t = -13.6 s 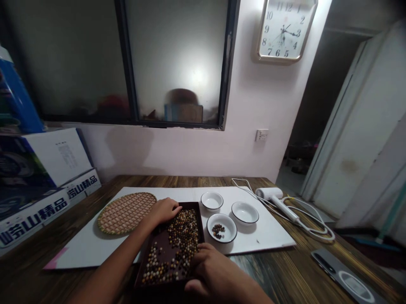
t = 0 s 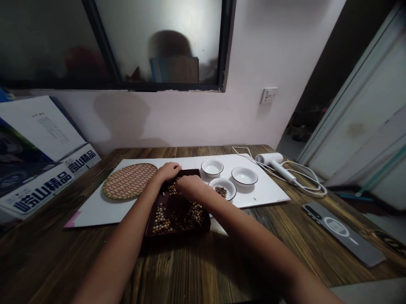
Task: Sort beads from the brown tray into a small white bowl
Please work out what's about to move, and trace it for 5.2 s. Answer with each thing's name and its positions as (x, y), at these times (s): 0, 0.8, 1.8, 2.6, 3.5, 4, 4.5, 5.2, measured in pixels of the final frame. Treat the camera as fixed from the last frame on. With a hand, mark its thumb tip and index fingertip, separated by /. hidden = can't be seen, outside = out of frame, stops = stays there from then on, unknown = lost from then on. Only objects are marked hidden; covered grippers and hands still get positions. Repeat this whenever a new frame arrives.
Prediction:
small brown bead: hidden hidden hidden (172, 185) (217, 188) hidden hidden hidden
small brown bead: hidden hidden hidden hidden hidden (193, 213) (208, 190) hidden
right hand: (182, 188)/(180, 188) (179, 199)/(176, 197) (173, 194)/(174, 189) (176, 191)/(173, 191) (216, 182)/(213, 175) (201, 214)/(193, 218) (212, 188)/(205, 189) (204, 215)/(199, 217)

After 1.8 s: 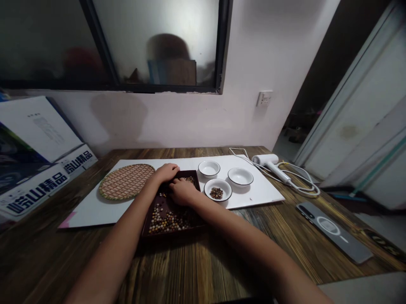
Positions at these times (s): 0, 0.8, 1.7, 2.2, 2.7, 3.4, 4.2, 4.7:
small brown bead: hidden (169, 186) (214, 188) hidden hidden hidden hidden hidden
small brown bead: hidden hidden hidden (190, 213) (204, 190) hidden hidden hidden
right hand: (170, 194)/(171, 190) (173, 191)/(170, 192) (212, 183)/(210, 176) (197, 214)/(190, 218) (208, 189)/(202, 189) (200, 215)/(196, 217) (197, 206)/(198, 203) (201, 207)/(199, 209)

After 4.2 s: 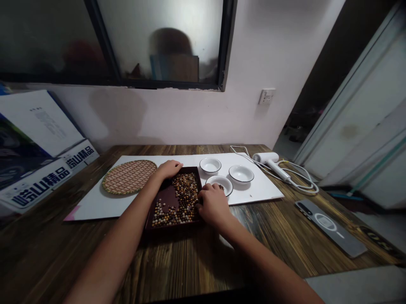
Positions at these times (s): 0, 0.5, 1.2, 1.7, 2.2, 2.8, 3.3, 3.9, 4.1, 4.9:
small brown bead: hidden hidden hidden hidden hidden hidden (188, 219) (194, 198) (209, 184) hidden
right hand: (198, 201)/(199, 199) (202, 202)/(200, 204) (201, 197)/(201, 197) (207, 190)/(206, 184) unknown

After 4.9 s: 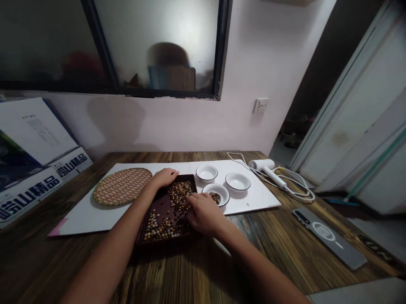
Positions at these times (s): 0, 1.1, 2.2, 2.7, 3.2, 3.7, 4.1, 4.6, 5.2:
right hand: (191, 212)/(188, 209) (190, 212)/(186, 216) (198, 199)/(194, 201) (190, 223)/(181, 225) (192, 223)/(182, 228) (192, 224)/(182, 229) (190, 215)/(183, 219) (191, 209)/(187, 207) (192, 216)/(187, 218)

